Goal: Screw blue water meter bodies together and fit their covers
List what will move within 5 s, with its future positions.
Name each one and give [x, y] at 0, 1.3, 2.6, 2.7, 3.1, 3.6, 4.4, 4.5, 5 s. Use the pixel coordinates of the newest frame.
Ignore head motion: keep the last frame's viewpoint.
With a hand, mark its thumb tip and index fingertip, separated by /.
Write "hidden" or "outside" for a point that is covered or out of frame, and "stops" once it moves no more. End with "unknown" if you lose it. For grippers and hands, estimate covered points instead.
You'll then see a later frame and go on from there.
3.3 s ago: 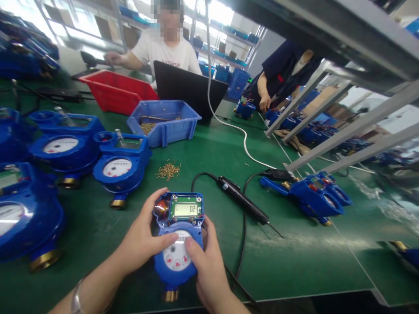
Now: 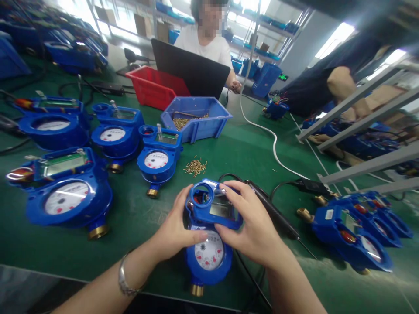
blue water meter body: [208, 242] [209, 242] [211, 240] [210, 239] [208, 241] [208, 238] [207, 231] [205, 233] [201, 231]
blue meter cover with clear window: [215, 204] [210, 207] [227, 212] [228, 213] [225, 211] [222, 217] hidden hidden hidden
left hand: [209, 229]/[197, 188] [209, 230]/[200, 194] [217, 209]/[203, 194] [219, 210]/[204, 195] [215, 210]/[200, 195] [214, 216]/[211, 206] [186, 229]/[186, 202] [184, 221]/[188, 212] [188, 216]/[203, 220]
right hand: [222, 220]/[217, 187] [219, 229]/[212, 195] [237, 191]/[224, 192] [235, 189]/[218, 199] [229, 188]/[220, 199] [228, 189]/[214, 199] [228, 254]/[227, 223] [227, 255]/[226, 226] [206, 265]/[222, 228]

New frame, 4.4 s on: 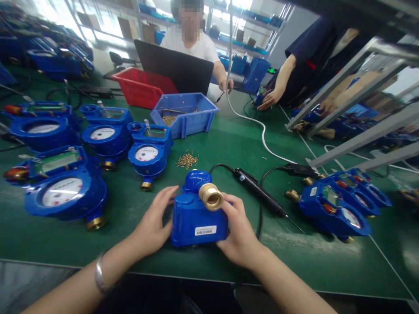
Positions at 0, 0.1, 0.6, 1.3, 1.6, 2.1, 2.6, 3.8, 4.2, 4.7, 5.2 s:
blue water meter body: [200, 214] [198, 216] [193, 214] [192, 216] [191, 218] [191, 217] [180, 210] [180, 207] stops
left hand: [179, 213]/[177, 189] [176, 205]/[181, 199] [179, 200]/[194, 203] [181, 210]/[189, 215] [186, 216]/[191, 218] [189, 217]/[194, 217] [178, 210]/[185, 209] [170, 205]/[177, 208] [171, 205]/[174, 209] [169, 204]/[178, 205] [170, 205]/[176, 210]
right hand: [218, 230]/[214, 200] [217, 231]/[212, 203] [197, 240]/[208, 204] [192, 268]/[202, 233] [209, 228]/[198, 223] [200, 226]/[198, 225] [191, 209]/[178, 209] [199, 196]/[197, 198] [201, 201]/[194, 203] [194, 150]/[197, 150] [208, 205]/[210, 210]

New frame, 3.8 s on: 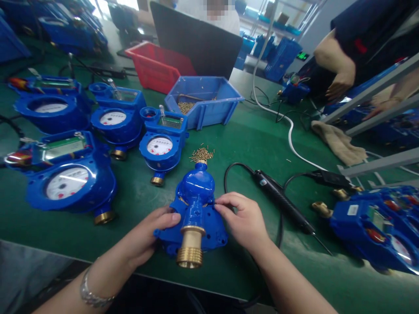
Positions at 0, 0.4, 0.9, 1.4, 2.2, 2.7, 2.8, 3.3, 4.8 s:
blue water meter body: [194, 215] [194, 213] [193, 211] [193, 215] [204, 222] [211, 222] [211, 221] [212, 218] [216, 226]
black electric screwdriver: [283, 201] [283, 201] [283, 201] [283, 201] [281, 198] [366, 192] [354, 186] [305, 166] hidden
left hand: [184, 213]/[191, 215] [185, 214]/[188, 218] [183, 212]/[191, 212] [184, 214]/[189, 218] [195, 217]/[196, 222] [201, 220]/[209, 218] [200, 219]/[208, 219] [205, 220]/[209, 214] [209, 222]/[212, 215]
right hand: [216, 203]/[213, 205] [218, 210]/[209, 210] [210, 145]/[213, 145] [228, 218]/[230, 225] [275, 194]/[280, 174] [356, 178]/[395, 154] [337, 173]/[371, 144] [258, 177]/[270, 161] unknown

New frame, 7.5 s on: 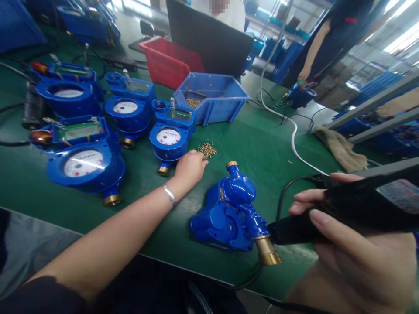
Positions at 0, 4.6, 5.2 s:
blue water meter body: [229, 214] [231, 205] [228, 203]
black electric screwdriver: [350, 209] [284, 218] [291, 216]
left hand: [209, 163]/[207, 163] [221, 207]/[216, 201] [223, 208]/[217, 203]
right hand: [308, 208]/[335, 178] [275, 210]/[296, 189] [268, 211]/[282, 175]

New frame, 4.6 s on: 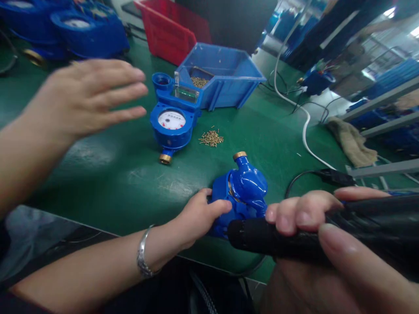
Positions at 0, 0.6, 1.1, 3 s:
black electric screwdriver: [334, 231] [362, 236] [359, 190] [346, 189]
left hand: [231, 201]/[222, 193] [233, 203]/[224, 196] [236, 204]/[225, 197] [226, 196]/[205, 179]
right hand: [321, 219]/[356, 194] [320, 224]/[342, 175] [377, 165]/[412, 129] [327, 169]/[339, 170]

